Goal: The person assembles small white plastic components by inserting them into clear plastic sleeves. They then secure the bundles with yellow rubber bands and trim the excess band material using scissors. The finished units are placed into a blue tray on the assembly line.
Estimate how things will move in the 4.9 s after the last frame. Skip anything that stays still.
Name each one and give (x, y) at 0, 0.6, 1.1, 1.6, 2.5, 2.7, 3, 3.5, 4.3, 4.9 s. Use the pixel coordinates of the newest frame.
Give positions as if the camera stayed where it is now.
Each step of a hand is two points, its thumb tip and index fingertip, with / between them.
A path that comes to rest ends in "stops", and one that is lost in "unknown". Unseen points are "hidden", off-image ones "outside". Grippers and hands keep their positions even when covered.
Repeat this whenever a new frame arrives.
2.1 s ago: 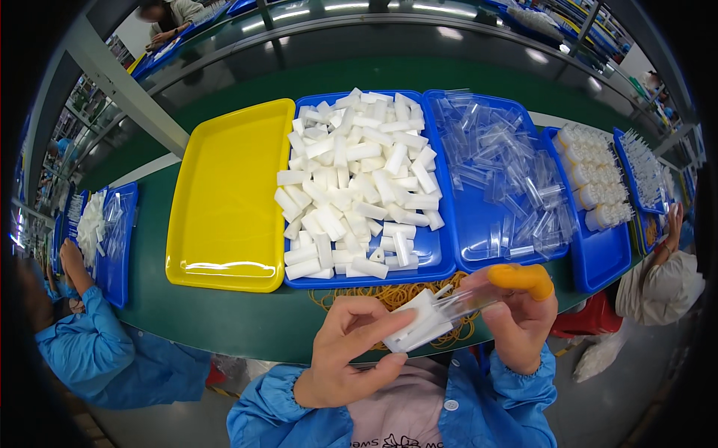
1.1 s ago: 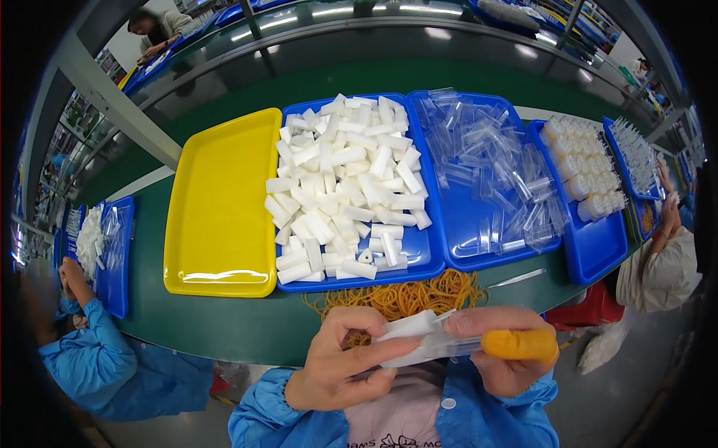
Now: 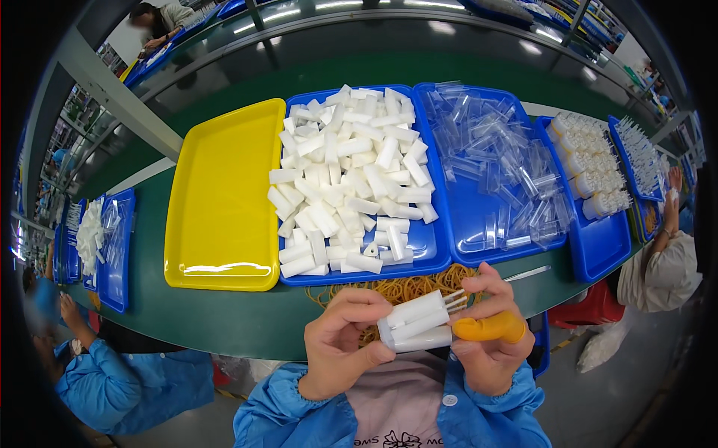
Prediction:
bundle of white plastic pieces with pins: (417, 321) (389, 294) (405, 301) (411, 300) (418, 301) (423, 298) (421, 301) (407, 294) (400, 307) (404, 317)
clear plastic sleeve: hidden hidden (480, 259) (466, 276) (461, 283) (459, 281) (455, 285) (454, 289) (449, 304) hidden
left hand: (394, 356)/(384, 308) (362, 325)/(347, 275) (387, 334)/(369, 295) (395, 335)/(382, 308) (403, 338)/(398, 306) (402, 334)/(412, 298) (400, 332)/(414, 298) (390, 330)/(380, 283) (383, 338)/(357, 297) (384, 345)/(369, 312)
right hand: (445, 337)/(457, 324) (481, 229)/(487, 210) (494, 259)/(495, 229) (487, 241)/(488, 252) (472, 251)/(477, 262) (465, 255)/(476, 264) (456, 262)/(469, 270) (470, 294)/(479, 261) (470, 294)/(485, 264) (443, 334)/(456, 316)

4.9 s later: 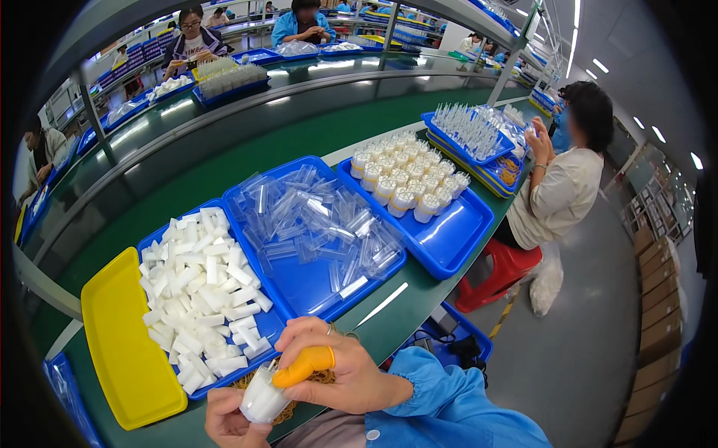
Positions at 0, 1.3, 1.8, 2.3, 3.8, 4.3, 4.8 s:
bundle of white plastic pieces with pins: (267, 393) (258, 378) (271, 376) (280, 377) (227, 407) (223, 403) (230, 410)
clear plastic sleeve: hidden (298, 314) (286, 338) (285, 352) hidden hidden hidden
yellow rubber band: hidden hidden hidden hidden hidden (310, 318) (319, 297)
left hand: (263, 418)/(240, 399) (270, 409)/(235, 385) (284, 409)/(250, 384) (291, 407)/(258, 372) (214, 407)/(238, 368) (253, 410)/(229, 374) (269, 414)/(241, 389)
right hand: (287, 396)/(286, 380) (297, 307)/(297, 265) (288, 343)/(285, 312) (287, 353)/(281, 324) (306, 341)/(293, 306) (319, 312)/(321, 304) (329, 288)/(317, 256)

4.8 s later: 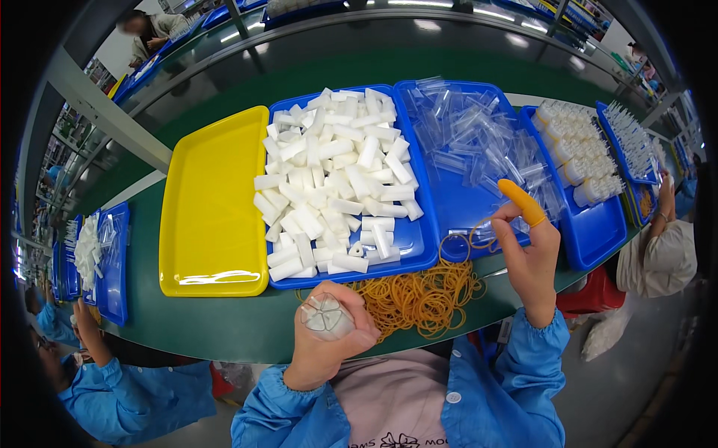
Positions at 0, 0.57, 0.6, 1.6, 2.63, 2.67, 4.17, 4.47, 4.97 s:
bundle of white plastic pieces with pins: (326, 318) (397, 343) (400, 346) (333, 326) (379, 328) (371, 326) (372, 320) (378, 317) (371, 321)
yellow rubber band: (485, 230) (441, 324) (432, 331) (394, 334) (367, 347) (361, 345) (365, 325) (369, 330) (363, 328)
yellow rubber band: (454, 248) (464, 220) stops
metal tweezers: (497, 272) (497, 272) (497, 272) (497, 272) (497, 272) (496, 272) (452, 280) (449, 282) (455, 275)
left hand: (374, 339)/(354, 298) (426, 366)/(406, 281) (430, 369)/(413, 285) (307, 330)/(340, 304) (406, 366)/(383, 273) (401, 365)/(376, 273) (396, 328)/(383, 275) (377, 323)/(373, 279) (399, 342)/(391, 288)
right hand: (497, 225)/(505, 187) (458, 301)/(461, 256) (443, 325)/(442, 282) (466, 408)/(453, 408) (469, 325)/(478, 284) (489, 303)/(495, 278) (417, 303)/(404, 294) (407, 305)/(399, 295) (426, 293)/(415, 287)

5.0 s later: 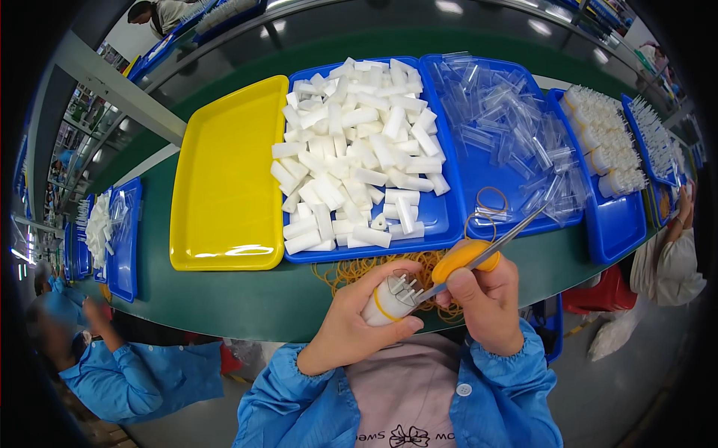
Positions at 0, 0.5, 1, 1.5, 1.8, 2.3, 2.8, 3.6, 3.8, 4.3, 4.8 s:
bundle of white plastic pieces with pins: (392, 300) (384, 298) (392, 292) (406, 298) (411, 299) (416, 302) (414, 297) (430, 299) (430, 297) (431, 302) (412, 293)
yellow rubber band: (383, 308) (372, 308) (379, 300) (388, 305) (393, 310) (397, 312) (414, 309) (433, 315) (432, 314) (435, 316) (415, 304)
metal tweezers: (482, 255) (478, 236) (516, 235) (528, 242) (509, 237) (520, 244) (560, 241) (534, 234) (520, 234) (514, 272) (572, 251)
left hand: (420, 324)/(414, 266) (418, 324)/(407, 260) (419, 325)/(406, 258) (414, 326)/(413, 261) (417, 325)/(416, 264) (422, 330)/(418, 267) (407, 304)/(425, 262) (437, 312)/(430, 257) (433, 312)/(432, 261) (434, 313)/(439, 269) (405, 294)/(428, 256)
right hand: (454, 272)/(442, 265) (438, 272)/(423, 270) (473, 260)/(456, 258) (486, 268)/(466, 261) (466, 270)/(446, 267) (477, 277)/(457, 277) (521, 253)/(509, 242) (501, 251)/(487, 236) (488, 251)/(472, 242) (461, 291)/(457, 279) (551, 248)/(546, 238)

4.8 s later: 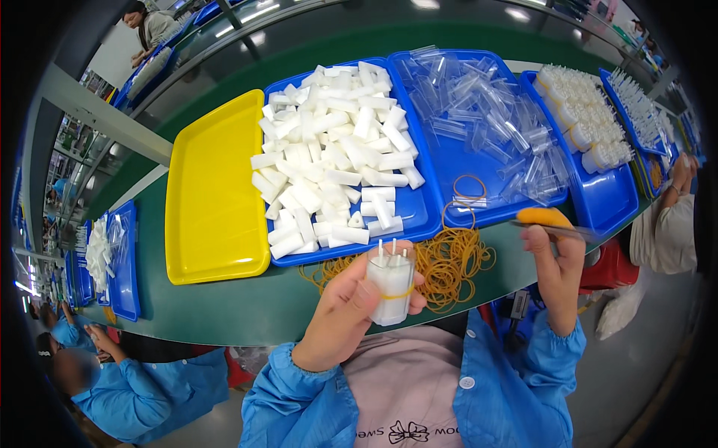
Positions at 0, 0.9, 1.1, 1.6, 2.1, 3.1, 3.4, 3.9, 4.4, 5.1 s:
bundle of white plastic pieces with pins: (389, 286) (425, 300) (425, 297) (423, 295) (421, 296) (419, 302) (418, 301) (419, 302) (417, 296) (421, 292)
yellow rubber band: (393, 296) (425, 302) (425, 296) (425, 296) (422, 297) (421, 302) (421, 302) (422, 309) (421, 299) (423, 292)
metal tweezers: (554, 230) (533, 245) stops
left hand: (377, 286)/(405, 248) (399, 280)/(440, 276) (401, 278)/(438, 268) (412, 296)/(430, 264) (415, 297)/(425, 252) (405, 286)/(429, 250) (401, 286)/(425, 248) (406, 298)/(421, 248) (405, 286)/(421, 250) (408, 284)/(424, 250)
right hand: (533, 229)/(527, 219) (422, 328)/(437, 263) (425, 327)/(438, 262) (428, 320)/(441, 265) (431, 320)/(441, 269) (432, 326)/(436, 273) (431, 325)/(439, 267) (429, 331)/(442, 270) (429, 329)/(438, 269) (428, 324)/(441, 262)

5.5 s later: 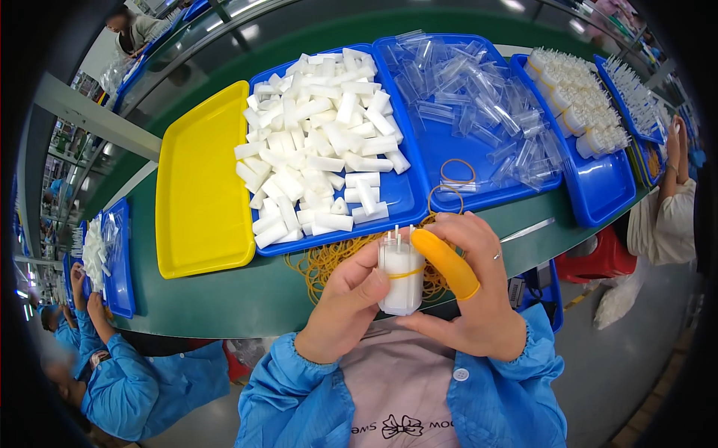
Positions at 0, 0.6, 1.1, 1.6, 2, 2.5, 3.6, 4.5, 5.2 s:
bundle of white plastic pieces with pins: (401, 274) (390, 307) (606, 179) (581, 144) (581, 144) (581, 144) (581, 144) (586, 119) (482, 14)
yellow rubber band: (403, 274) (390, 331) (600, 178) hidden hidden hidden hidden hidden hidden
blue tray of banded white bundles: (579, 134) (579, 134) (579, 134) (579, 134) (574, 134) (577, 130) (578, 136) (582, 113) (486, 10)
left hand: (387, 273)/(407, 236) (389, 327)/(408, 258) (406, 321)/(402, 278) (384, 313)/(388, 297) (373, 318)/(377, 308) (320, 330)/(324, 319) (324, 302)/(326, 295) (244, 286)/(249, 280) (245, 284)/(245, 281)
right hand: (414, 309)/(419, 250) (424, 347)/(432, 250) (600, 190)/(620, 171) (620, 174)/(634, 165) (611, 197)/(608, 222) (624, 179)/(628, 184) (616, 159)/(613, 142) (635, 174)/(631, 172) (569, 33)/(573, 31)

